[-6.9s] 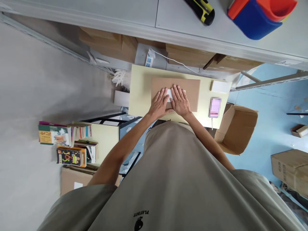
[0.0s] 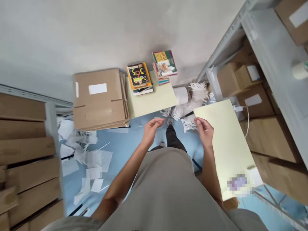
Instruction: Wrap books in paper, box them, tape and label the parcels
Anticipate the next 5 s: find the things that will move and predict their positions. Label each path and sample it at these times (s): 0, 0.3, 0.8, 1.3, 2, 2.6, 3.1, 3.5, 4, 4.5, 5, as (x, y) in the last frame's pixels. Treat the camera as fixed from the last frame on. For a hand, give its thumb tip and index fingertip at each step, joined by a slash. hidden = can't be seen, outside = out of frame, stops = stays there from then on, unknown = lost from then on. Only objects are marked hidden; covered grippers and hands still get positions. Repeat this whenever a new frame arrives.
black 365 book: (139, 75) (139, 75) (139, 75) (139, 80) (161, 52) (164, 61) stops
orange book: (142, 86) (142, 86) (142, 86) (142, 86) (142, 86) (137, 74) (144, 89) (169, 111) (214, 120) (246, 125) (254, 126)
left hand: (162, 120)/(163, 121) (150, 100)/(150, 102) (136, 88)/(135, 88) (135, 87)/(133, 86) (154, 59)/(152, 58) (135, 87)/(130, 84) (142, 105)/(141, 104) (160, 107)/(164, 102) (208, 115)/(201, 115) (246, 119)/(233, 118) (253, 123)/(242, 122)
right hand: (198, 121)/(196, 119) (179, 90)/(177, 93) (148, 78)/(149, 82) (144, 83)/(145, 86) (169, 56)/(171, 57) (145, 83)/(147, 80) (149, 93)/(154, 94) (171, 106)/(175, 110) (230, 120)/(233, 118) (251, 138)/(249, 134) (256, 136)/(255, 133)

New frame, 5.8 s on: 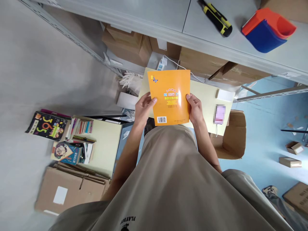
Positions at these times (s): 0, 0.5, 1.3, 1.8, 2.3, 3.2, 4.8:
orange book: (170, 97) (175, 101) (170, 98) (165, 104) (166, 98) (169, 97) (154, 86)
left hand: (157, 99)/(153, 95) (157, 100)/(165, 104) (176, 113)/(174, 105) (154, 107)/(152, 100) (155, 107)/(150, 101) (151, 96)/(151, 96) (143, 90)/(146, 86)
right hand: (188, 94)/(184, 99) (191, 98)/(188, 103) (172, 102)/(171, 102) (177, 103)/(174, 102) (177, 107)/(178, 102) (189, 96)/(188, 94) (160, 90)/(164, 85)

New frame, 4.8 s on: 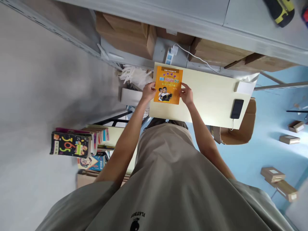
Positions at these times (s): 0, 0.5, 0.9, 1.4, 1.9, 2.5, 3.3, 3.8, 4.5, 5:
orange book: (168, 85) (166, 80) stops
white foam wrapping sheet: hidden hidden hidden hidden hidden (134, 87) (141, 83) (141, 84) (104, 94) (57, 123)
left hand: (156, 90)/(159, 85) (162, 90)/(164, 84) (191, 100)/(195, 96) (230, 110)/(234, 109) (209, 103)/(211, 100) (139, 106)/(138, 103) (140, 89)/(139, 90) (143, 89)/(143, 89) (120, 106)/(123, 106) (111, 136)/(109, 134)
right hand: (176, 89)/(179, 82) (184, 94)/(183, 93) (218, 104)/(216, 104) (233, 102)/(232, 101) (221, 99)/(217, 99) (140, 103)/(143, 103) (143, 84)/(145, 84) (145, 83)/(147, 82) (119, 83)/(126, 84) (99, 84)/(109, 71)

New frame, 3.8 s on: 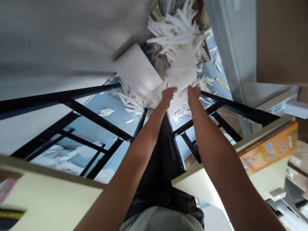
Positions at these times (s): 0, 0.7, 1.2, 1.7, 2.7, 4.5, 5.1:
orange book: (267, 149) (267, 149) (267, 149) (267, 149) (267, 149) (284, 224) (231, 176)
white foam wrapping sheet: (180, 80) hidden hidden outside outside outside outside
left hand: (175, 90)/(176, 90) (170, 218)/(167, 192) unknown
right hand: (185, 84)/(186, 83) (265, 163)/(245, 146) unknown

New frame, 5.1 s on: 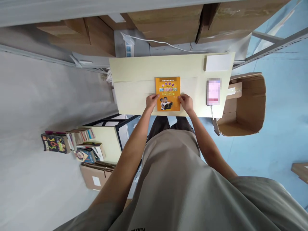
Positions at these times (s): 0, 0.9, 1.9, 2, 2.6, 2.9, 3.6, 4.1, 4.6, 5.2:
orange book: (168, 94) (168, 93) (169, 93) (168, 92) (161, 91) (150, 95) (144, 95) (144, 96) (138, 94) (166, 94)
white foam wrapping sheet: (147, 94) (138, 87) (141, 95) (137, 95) (124, 99) (115, 102) (124, 97) (135, 96) (133, 95) (165, 95)
left hand: (160, 95)/(158, 98) (159, 95)/(158, 95) (164, 95)/(158, 93) (173, 97)/(167, 94) (167, 104)/(168, 96) (149, 106)/(155, 105) (144, 109)/(143, 115) (136, 101)/(137, 95) (133, 97)/(134, 94) (158, 98)/(159, 94)
right hand: (178, 96)/(179, 98) (179, 101)/(179, 103) (175, 86)/(177, 88) (175, 85)/(177, 87) (165, 89)/(169, 85) (145, 83)/(154, 75) (135, 87)/(135, 81) (154, 100)/(157, 98) (142, 96)/(148, 96) (174, 96)/(180, 96)

